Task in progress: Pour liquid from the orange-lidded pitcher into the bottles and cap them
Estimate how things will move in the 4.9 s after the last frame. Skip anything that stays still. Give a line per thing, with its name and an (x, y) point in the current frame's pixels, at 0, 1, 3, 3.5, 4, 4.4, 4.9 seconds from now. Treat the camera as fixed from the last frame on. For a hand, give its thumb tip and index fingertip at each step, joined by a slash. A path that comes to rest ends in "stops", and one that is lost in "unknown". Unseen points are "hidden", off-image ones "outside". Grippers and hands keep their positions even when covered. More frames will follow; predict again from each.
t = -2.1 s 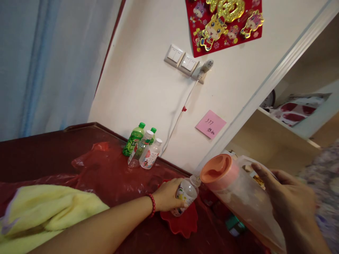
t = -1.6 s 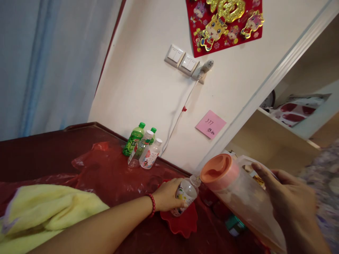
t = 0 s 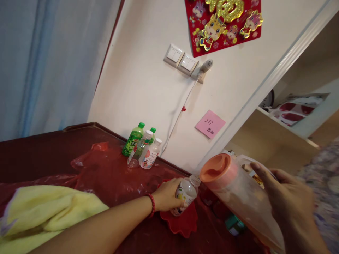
orange-lidded pitcher: (244, 201) (243, 201) hidden (233, 223) (238, 224) (236, 224) (233, 222)
left hand: (186, 208)/(188, 186) (185, 207)/(188, 187) (185, 204)/(188, 183) (187, 198)/(187, 177) (187, 196)/(184, 181) (188, 196)/(181, 182) (188, 202)/(184, 182)

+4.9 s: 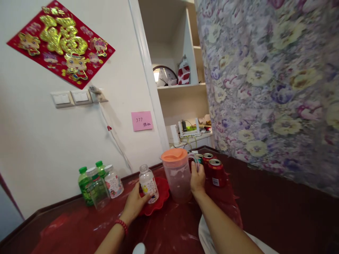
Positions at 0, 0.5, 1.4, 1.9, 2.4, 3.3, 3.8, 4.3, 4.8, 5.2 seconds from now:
clear bottle with yellow-patterned label: (148, 184) (148, 186) (146, 175) (149, 165) (136, 169) (125, 201) (119, 210) (123, 216) (131, 217) (129, 218)
white bottle cap: (139, 249) (139, 249) (139, 249) (139, 249) (139, 249) (139, 249) (139, 249) (143, 236) (135, 201) (132, 201)
left hand: (152, 191)/(147, 181) (150, 193)/(145, 183) (149, 181)/(143, 174) (153, 170)/(147, 166) (139, 176)/(133, 169) (131, 213)/(120, 201) (124, 221)/(113, 207) (127, 232)/(120, 209) (133, 241)/(126, 211) (132, 242)/(125, 212)
right hand: (194, 162)/(193, 166) (193, 163)/(194, 168) (194, 163)/(194, 168) (194, 165)/(195, 169) (206, 157)/(210, 153) (119, 230)/(122, 233) (137, 253)/(140, 245) (139, 244)/(136, 236) (131, 207)/(129, 197) (124, 209)/(121, 202)

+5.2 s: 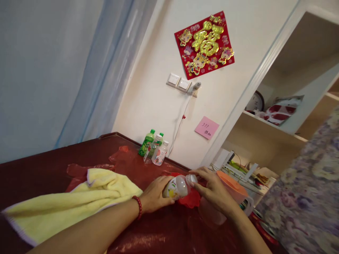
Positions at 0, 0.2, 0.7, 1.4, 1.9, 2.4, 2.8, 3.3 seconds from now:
white bottle cap: (193, 181) (193, 180) (193, 180) (191, 179) (191, 178) (190, 178) (189, 177) (188, 174)
right hand: (192, 182)/(187, 174) (192, 181)/(185, 174) (191, 182)/(185, 176) (187, 177)/(193, 183) (188, 176)/(190, 180) (191, 178)/(189, 178) (188, 176)/(187, 176) (186, 173)/(185, 171)

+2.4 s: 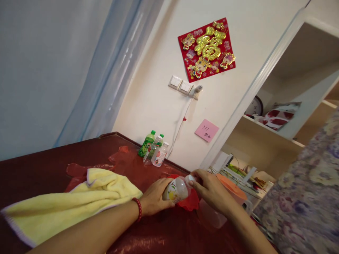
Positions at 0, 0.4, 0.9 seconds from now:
right hand: (191, 180)/(190, 180) (189, 178)/(187, 178) (187, 175)/(186, 173)

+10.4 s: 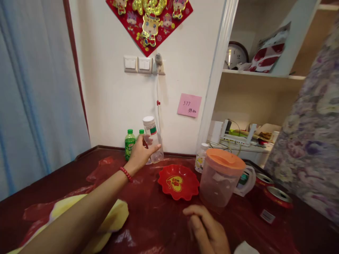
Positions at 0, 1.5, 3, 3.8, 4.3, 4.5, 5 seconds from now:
clear bottle with green neck band: (153, 142) (161, 147) (168, 156) (164, 149) (163, 146) (159, 149) (168, 163)
white bottle cap: (149, 121) (169, 135) (183, 158) (185, 158) (152, 215) (154, 210) (154, 210)
left hand: (159, 145)/(151, 138) (164, 156)/(160, 143) (157, 161)/(166, 148) (159, 156)/(160, 142) (161, 156)/(159, 141) (163, 154)/(159, 141) (172, 163)/(168, 153)
right hand: (192, 216)/(182, 214) (134, 201)/(133, 189) (179, 160)/(182, 151) (177, 163)/(182, 155) (153, 230)/(151, 210) (158, 202)/(155, 186) (234, 158)/(239, 153)

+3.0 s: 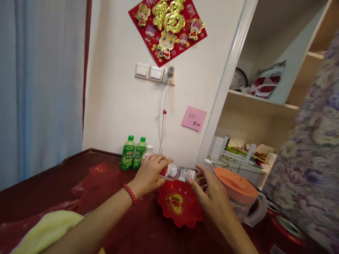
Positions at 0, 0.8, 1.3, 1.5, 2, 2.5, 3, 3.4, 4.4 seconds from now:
orange-lidded pitcher: (233, 198) (233, 198) (233, 198) (233, 198) (233, 198) (233, 198) (233, 198) (228, 198) (225, 197)
clear bottle with green neck band: (174, 171) (169, 162) (169, 159) (165, 162) (174, 179) (176, 186) (177, 185) stops
white bottle cap: (192, 176) (196, 177) (152, 247) (154, 240) stops
left hand: (161, 176)/(172, 161) (163, 169)/(166, 154) (166, 170)/(165, 153) (170, 168)/(165, 152) (179, 180)/(173, 166) (180, 186)/(173, 172) (183, 188)/(177, 172) (182, 190)/(176, 172) (184, 194)/(181, 176)
right hand: (190, 178)/(192, 168) (189, 182)/(194, 173) outside/(152, 240) (166, 232)/(162, 209) (248, 181)/(251, 175) (255, 193)/(252, 197) (253, 184)/(249, 198) (247, 181)/(235, 181) (250, 186)/(239, 188)

